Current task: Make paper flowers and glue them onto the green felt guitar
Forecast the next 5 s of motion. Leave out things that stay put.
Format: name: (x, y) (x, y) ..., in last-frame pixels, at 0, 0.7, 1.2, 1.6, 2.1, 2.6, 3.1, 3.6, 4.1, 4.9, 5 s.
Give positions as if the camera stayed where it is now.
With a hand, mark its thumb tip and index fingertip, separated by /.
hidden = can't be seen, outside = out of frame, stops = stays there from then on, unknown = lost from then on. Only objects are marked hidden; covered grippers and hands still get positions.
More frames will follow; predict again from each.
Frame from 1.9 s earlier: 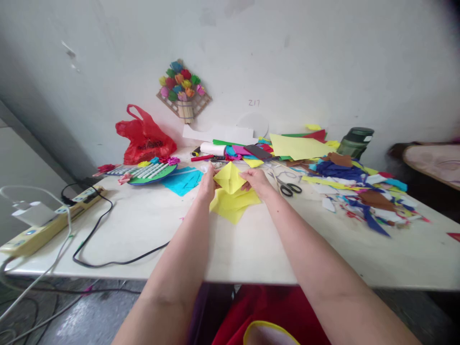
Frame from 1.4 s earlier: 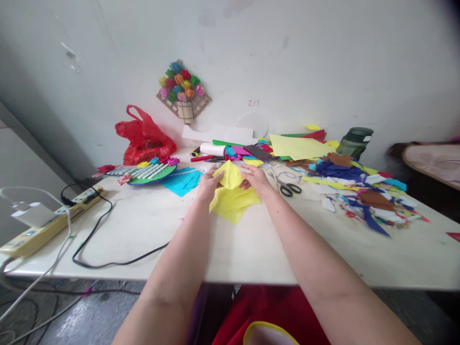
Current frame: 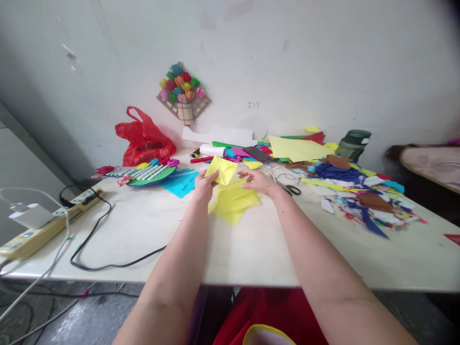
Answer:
folded yellow origami paper: (223, 171) (217, 167) (225, 170) (226, 175) (230, 183) (224, 186) (223, 186) (223, 185) (222, 185) (227, 191) (227, 192)
flat yellow paper sheets: (234, 200) (236, 195) (249, 186) (258, 179) stops
left hand: (220, 170)/(215, 169) (214, 169)/(210, 167) (222, 171)/(217, 169) (224, 174)/(221, 171) (227, 182)/(224, 180) unknown
right hand: (240, 187)/(236, 173) (225, 217)/(209, 203) unknown

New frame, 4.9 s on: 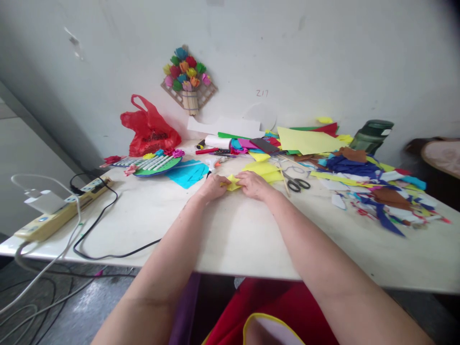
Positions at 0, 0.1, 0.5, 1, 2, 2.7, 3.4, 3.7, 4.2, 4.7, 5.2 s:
left hand: (224, 187)/(231, 185) (225, 190)/(232, 185) (226, 195)/(232, 184) (228, 191)/(230, 190) (228, 184)/(226, 188) (227, 183)/(226, 187) (227, 184)/(229, 183) (222, 184)/(228, 181) (217, 181)/(224, 178) (223, 187)/(228, 183) (224, 181)/(228, 180)

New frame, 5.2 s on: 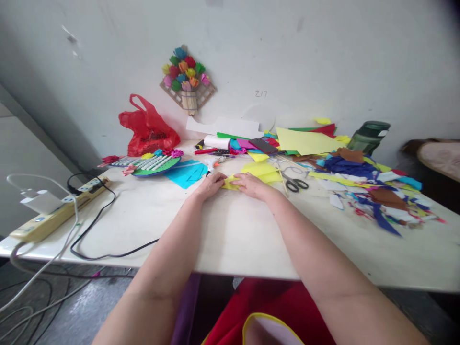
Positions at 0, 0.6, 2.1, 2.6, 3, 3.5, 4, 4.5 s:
left hand: (223, 181)/(227, 180) (224, 185)/(228, 179) (219, 185)/(226, 179) (226, 182)/(231, 179) (229, 186)/(233, 178) stops
right hand: (240, 188)/(230, 184) (239, 187)/(230, 184) (237, 188)/(230, 187) (237, 190)/(231, 174) unknown

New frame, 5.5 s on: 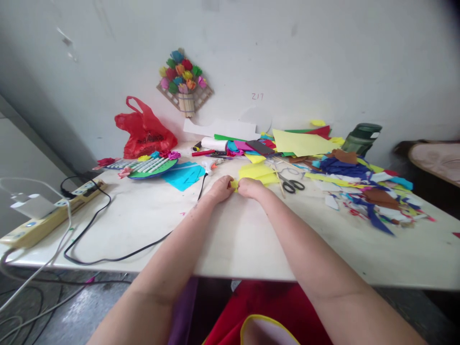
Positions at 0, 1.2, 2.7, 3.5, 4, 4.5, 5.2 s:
left hand: (231, 188)/(234, 182) (231, 186)/(227, 174) (232, 180)/(228, 182) (231, 183)/(229, 183) (232, 185)/(229, 184) (230, 183)/(230, 180) (227, 180)/(228, 176)
right hand: (239, 190)/(238, 189) (241, 190)/(239, 191) (236, 183)/(238, 178) (234, 184)/(237, 182) (234, 181)/(239, 182) (236, 183)/(237, 180) (235, 180)/(232, 175)

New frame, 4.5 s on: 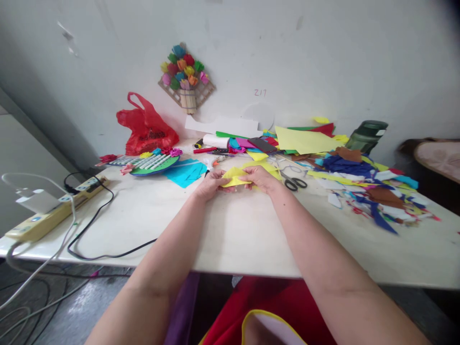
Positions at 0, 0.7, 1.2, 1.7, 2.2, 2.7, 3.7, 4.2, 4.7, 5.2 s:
left hand: (232, 180)/(232, 177) (229, 177)/(230, 173) (226, 178)/(230, 174) (222, 173)/(228, 174) (230, 179)/(230, 173) (231, 181)/(232, 175) (234, 182)/(233, 181) (235, 180)/(230, 183) (234, 178)/(231, 182) (226, 178)/(229, 179)
right hand: (238, 180)/(239, 177) (237, 177)/(235, 173) (239, 177)/(235, 174) (240, 178)/(235, 174) (243, 170)/(236, 173) (238, 176)/(242, 182) (236, 181)/(242, 184) (238, 175)/(240, 185) (233, 179)/(239, 186) (233, 180)/(239, 185)

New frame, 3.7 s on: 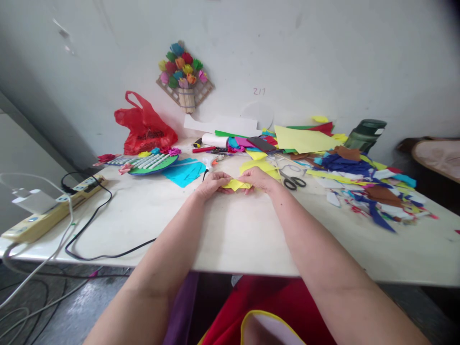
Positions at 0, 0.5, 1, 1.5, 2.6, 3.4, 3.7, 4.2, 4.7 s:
folded yellow origami paper: (236, 184) (236, 185) (235, 185) (235, 183) (237, 185) (236, 185) (235, 185) (234, 184) (232, 174)
left hand: (233, 181)/(232, 181) (234, 180)/(229, 182) (233, 177)/(230, 182) (225, 178)/(228, 178) (230, 183)/(230, 179) (229, 182)/(230, 179) (227, 182)/(230, 178) (224, 177)/(226, 175) (234, 175)/(231, 177)
right hand: (235, 180)/(241, 184) (237, 174)/(239, 184) (232, 179)/(238, 185) (232, 179)/(238, 184) (232, 179)/(237, 185) (232, 180)/(237, 185) (231, 180)/(237, 184) (230, 179)/(236, 183) (233, 170)/(235, 175)

